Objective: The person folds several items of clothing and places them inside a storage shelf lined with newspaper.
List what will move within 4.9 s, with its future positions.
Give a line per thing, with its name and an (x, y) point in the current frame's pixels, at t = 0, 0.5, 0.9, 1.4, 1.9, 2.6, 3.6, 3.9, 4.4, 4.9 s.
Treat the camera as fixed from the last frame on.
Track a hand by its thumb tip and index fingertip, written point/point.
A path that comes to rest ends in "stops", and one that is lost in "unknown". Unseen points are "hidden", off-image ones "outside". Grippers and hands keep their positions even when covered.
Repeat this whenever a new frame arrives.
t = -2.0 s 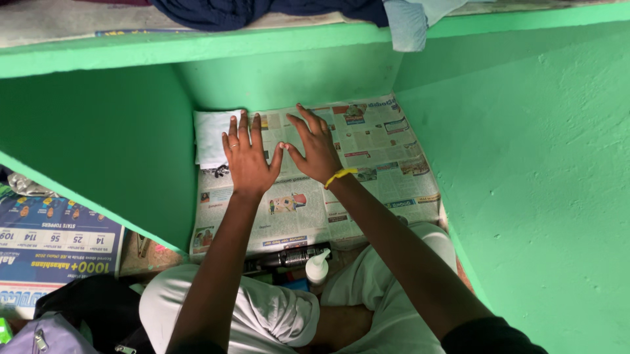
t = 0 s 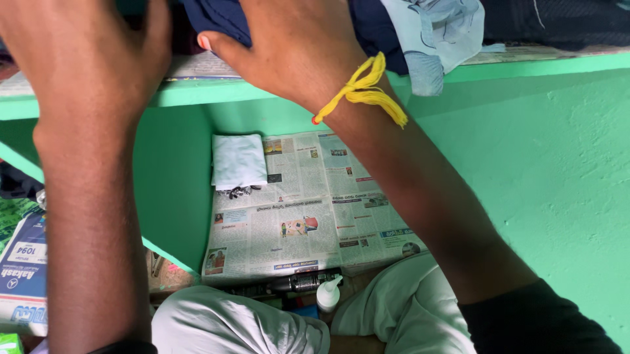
navy blue cloth: (231, 18) (277, 28) (278, 23) (278, 18) (271, 6) (262, 20) (283, 205) (307, 189) (309, 207) (306, 208)
left hand: (135, 25)/(120, 6) (248, 51)/(250, 8) (253, 23)/(239, 5) (230, 23)/outside (236, 35)/outside outside (244, 201)/(253, 149) (284, 182)/(294, 159) (293, 188)/(291, 191) (290, 198)/(279, 194)

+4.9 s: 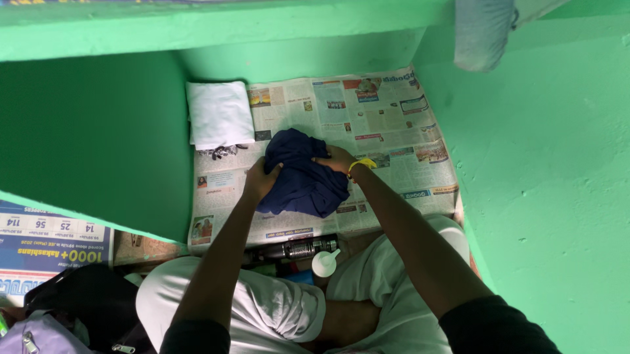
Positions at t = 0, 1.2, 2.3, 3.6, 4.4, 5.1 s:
navy blue cloth: (300, 175) (300, 177) (312, 186) (302, 152) (295, 158) (306, 170)
left hand: (282, 164)/(269, 160) (296, 161)/(291, 159) (300, 192)/(294, 186) (203, 126)/(202, 114) (216, 83)/(219, 105) (310, 113)/(311, 123)
right hand: (313, 160)/(317, 152) (320, 154)/(317, 149) (310, 165)/(310, 162) (438, 93)/(435, 84) (368, 129)/(366, 123) (335, 123)/(335, 119)

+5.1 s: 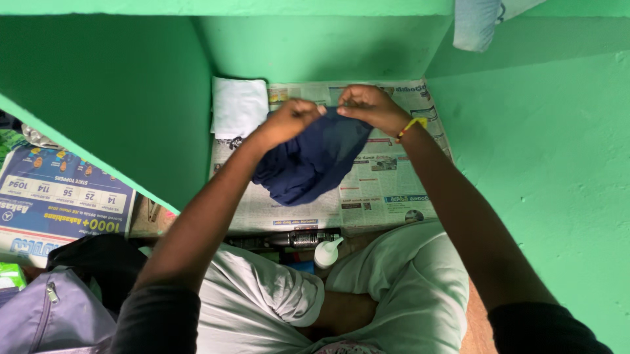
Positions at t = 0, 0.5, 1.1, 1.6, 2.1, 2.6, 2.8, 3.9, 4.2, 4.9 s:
navy blue cloth: (310, 157) (290, 134) (300, 161) (290, 147) (292, 169) (293, 157) (294, 153) (305, 173) (310, 164) (345, 159)
left hand: (317, 106)/(318, 116) (183, 65)/(194, 72) (312, 125)/(299, 137) (205, 92)/(203, 107) (328, 137)/(322, 127) (277, 112)/(273, 125) (277, 111)/(273, 125) (296, 134)/(306, 128) (291, 137)/(293, 125) (296, 131)/(294, 113)
right hand: (339, 114)/(338, 111) (380, 134)/(382, 132) (332, 132)/(332, 130) (387, 132)/(392, 134) (336, 145)/(340, 139) (364, 126)/(367, 126) (375, 108)/(375, 112) (317, 128)/(316, 118) (344, 98)/(346, 105) (342, 96)/(346, 106)

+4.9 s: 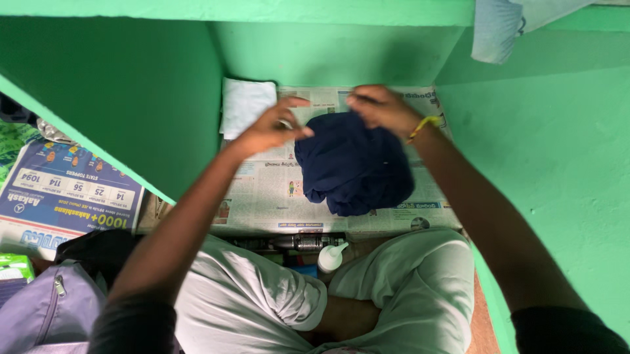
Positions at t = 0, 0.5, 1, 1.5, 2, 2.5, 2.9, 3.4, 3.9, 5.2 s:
navy blue cloth: (352, 162) (333, 163) (330, 172) (313, 132) (314, 135) (318, 147) (318, 172) (331, 158) (324, 153) (317, 152)
left hand: (304, 133)/(302, 114) (228, 146)/(221, 140) (325, 171)/(322, 157) (268, 83)/(271, 88) (243, 114)/(238, 106) (298, 158)/(298, 151) (321, 160)/(329, 151) (300, 159)/(292, 156) (302, 116)/(300, 112) (279, 81)/(277, 83)
right hand: (352, 100)/(355, 109) (424, 162)/(433, 151) (339, 172)/(342, 160) (387, 76)/(379, 77) (406, 86)/(405, 68) (403, 150)/(405, 136) (343, 143)/(331, 132) (388, 87)/(387, 90) (355, 112)/(354, 92) (335, 106)/(335, 84)

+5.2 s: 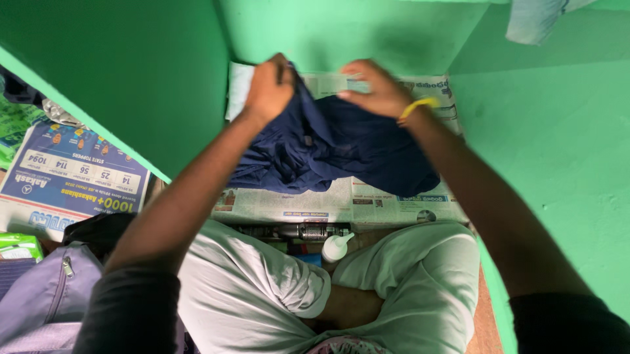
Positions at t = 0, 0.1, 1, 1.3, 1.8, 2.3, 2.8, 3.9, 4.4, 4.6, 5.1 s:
navy blue cloth: (325, 143) (330, 143) (337, 136) (330, 138) (322, 139) (316, 118) (316, 121) (313, 122) (299, 122) (300, 122) (314, 101)
left hand: (288, 68)/(286, 69) (307, 63)/(303, 69) (261, 68)/(265, 48) (311, 95)/(324, 83) (262, 75)/(257, 46) (231, 39)/(232, 29) (254, 61)/(256, 46) (301, 58)/(301, 40) (296, 37)/(291, 41) (281, 30)/(281, 27) (225, 34)/(228, 28)
right hand: (345, 96)/(346, 73) (318, 87)/(319, 78) (401, 95)/(400, 88) (343, 85)/(344, 81) (377, 97)/(383, 99) (376, 95)/(379, 92) (432, 84)/(431, 79) (384, 81)/(381, 76) (319, 148)/(327, 145) (327, 137)/(336, 133) (437, 87)/(436, 75)

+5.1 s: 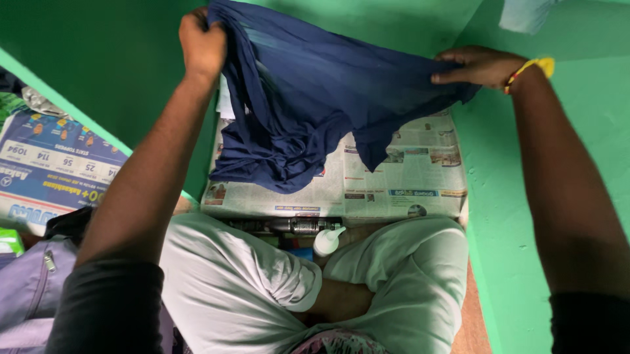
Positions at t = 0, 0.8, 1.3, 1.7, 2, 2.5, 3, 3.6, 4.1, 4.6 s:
navy blue cloth: (310, 93) (310, 142) (308, 139) stops
left hand: (218, 22)/(222, 16) (257, 150)/(260, 139) (245, 138)/(235, 138) (243, 132)/(235, 133) (244, 129)/(239, 129) (244, 126)/(243, 123) (250, 140)/(241, 137) (247, 139)/(238, 139) (247, 139)/(238, 137) (242, 140)/(230, 143)
right hand: (435, 79)/(434, 67) (401, 135)/(395, 136) (412, 141)/(427, 131) (380, 162)/(386, 156) (368, 159)/(368, 157) (364, 167)/(364, 157) (389, 111)/(384, 124) (373, 160)/(367, 155) (362, 161)/(360, 148) (371, 146)/(371, 144)

